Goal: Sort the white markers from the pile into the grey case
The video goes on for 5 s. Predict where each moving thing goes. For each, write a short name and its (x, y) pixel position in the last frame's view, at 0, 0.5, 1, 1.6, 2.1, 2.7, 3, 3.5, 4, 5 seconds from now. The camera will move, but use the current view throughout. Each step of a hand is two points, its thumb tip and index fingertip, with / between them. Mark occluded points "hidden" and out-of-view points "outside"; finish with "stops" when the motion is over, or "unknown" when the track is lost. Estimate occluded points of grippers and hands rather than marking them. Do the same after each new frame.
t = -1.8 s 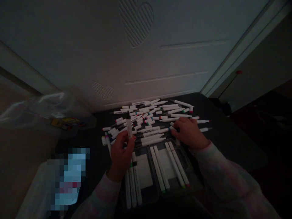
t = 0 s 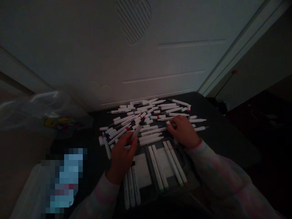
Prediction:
white marker with dark band: (136, 131) (134, 130) (139, 128) (138, 128) (147, 132) (158, 135) (166, 130) (165, 130) (167, 129) (170, 138)
left hand: (136, 139)/(134, 134) (134, 138)/(134, 132) (136, 139)/(136, 132) (136, 139)/(137, 133) (142, 143)/(143, 136) (143, 146)/(145, 140) (130, 138)/(133, 135) (128, 140)/(133, 137) (129, 137)/(130, 132) (133, 139)/(129, 130)
right hand: (169, 125)/(170, 125) (168, 125)/(171, 126) (168, 124)/(167, 125) (164, 131)/(161, 130) (161, 139)/(155, 133) (163, 133)/(160, 134) (169, 123)/(168, 129) (168, 123)/(168, 130) (171, 121)/(169, 125) (168, 129)/(166, 134)

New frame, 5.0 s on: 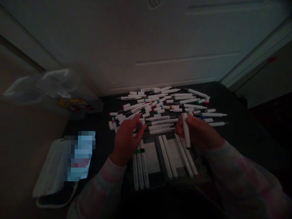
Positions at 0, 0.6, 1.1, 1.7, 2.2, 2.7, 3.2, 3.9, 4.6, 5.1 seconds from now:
white marker with dark band: (186, 130) (188, 117) (191, 130) (193, 133) (201, 116) (196, 117) (194, 118) (192, 120) stops
left hand: (144, 127)/(141, 117) (143, 125)/(143, 116) (141, 124)/(140, 115) (143, 125)/(142, 119) (141, 124)/(140, 119) (109, 114)/(108, 112) (114, 115)/(114, 114) (124, 130)/(120, 135) (130, 130)/(124, 135) (130, 130)/(124, 134)
right hand: (186, 119)/(182, 125) (186, 128)/(178, 129) (194, 121)/(185, 122) (194, 120)/(187, 124) (204, 103)/(201, 112) (198, 105)/(198, 113) (197, 107)/(196, 115) (192, 109)/(194, 116) stops

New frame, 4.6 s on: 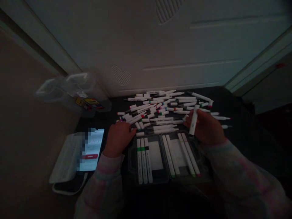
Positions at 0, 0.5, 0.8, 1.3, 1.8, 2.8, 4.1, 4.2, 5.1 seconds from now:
left hand: (136, 129)/(130, 133) (136, 129)/(130, 133) (135, 128)/(129, 133) (135, 129)/(130, 133) (135, 129)/(130, 133) (136, 129)/(130, 133) (142, 126)/(140, 121) (143, 127)/(141, 121) (135, 127)/(131, 129)

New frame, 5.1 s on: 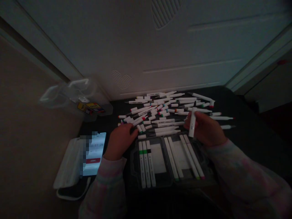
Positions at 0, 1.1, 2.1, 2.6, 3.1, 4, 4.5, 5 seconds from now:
white marker cap with green end: hidden hidden hidden hidden hidden (114, 122) (125, 122) hidden
left hand: (136, 129)/(133, 131) (132, 123)/(132, 119) (126, 122)/(126, 118) (128, 122)/(130, 119) (131, 119)/(130, 122) (115, 124)/(113, 125) (128, 122)/(128, 118) (128, 121)/(129, 115)

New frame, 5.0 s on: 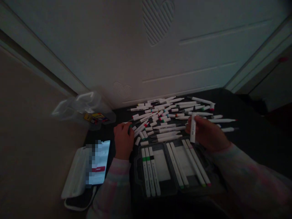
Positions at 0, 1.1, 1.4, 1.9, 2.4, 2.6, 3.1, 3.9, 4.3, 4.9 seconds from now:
white marker with dark band: (193, 128) (223, 108) (220, 108) (218, 109) (217, 109) (210, 112) (206, 118) (212, 143) (200, 151) (198, 157)
white marker cap: hidden hidden hidden hidden (170, 114) (181, 118) (159, 92) (141, 98) (154, 104) (164, 112)
left hand: (131, 129)/(132, 123) (150, 123)/(151, 121) (161, 118)/(162, 119) (159, 122)/(160, 123) (170, 118)/(169, 116) (184, 124)/(181, 119) (159, 95)/(160, 84) (133, 93)/(137, 91) (151, 96)/(148, 95) (163, 112)/(155, 102)
right hand: (193, 118)/(191, 122) (230, 101)/(225, 106) (227, 101)/(222, 106) (226, 101)/(221, 106) (225, 100)/(218, 106) (218, 102)/(210, 106) (214, 103)/(205, 108) (215, 133)/(199, 146) (204, 154)/(195, 163) (187, 140)/(176, 148)

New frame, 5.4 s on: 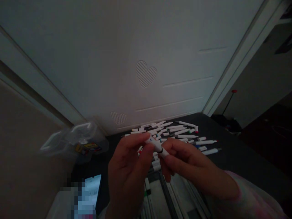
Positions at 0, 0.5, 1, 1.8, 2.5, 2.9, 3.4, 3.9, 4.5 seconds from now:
white marker with dark band: (165, 155) (171, 151) (185, 152) (195, 149) (182, 146) (182, 155) (187, 180) (187, 185) (188, 185)
white marker cap: (155, 144) (163, 146) (186, 140) (212, 139) (194, 130) (182, 136) (178, 162) (178, 165) (178, 168)
left hand: (151, 144)/(147, 137) (159, 153)/(163, 143) (163, 153)/(160, 133) (163, 151)/(163, 136) (183, 162)/(177, 172) (188, 163)/(180, 159) (180, 183)/(176, 181) (174, 179)/(174, 178) (174, 185)/(178, 181)
right hand: (165, 160)/(163, 165) (170, 158)/(158, 147) (195, 133)/(183, 156) (216, 124)/(200, 147) (202, 117)/(188, 129) (184, 133)/(178, 132) (174, 159)/(176, 159) (176, 160)/(176, 160) (174, 162)/(174, 164)

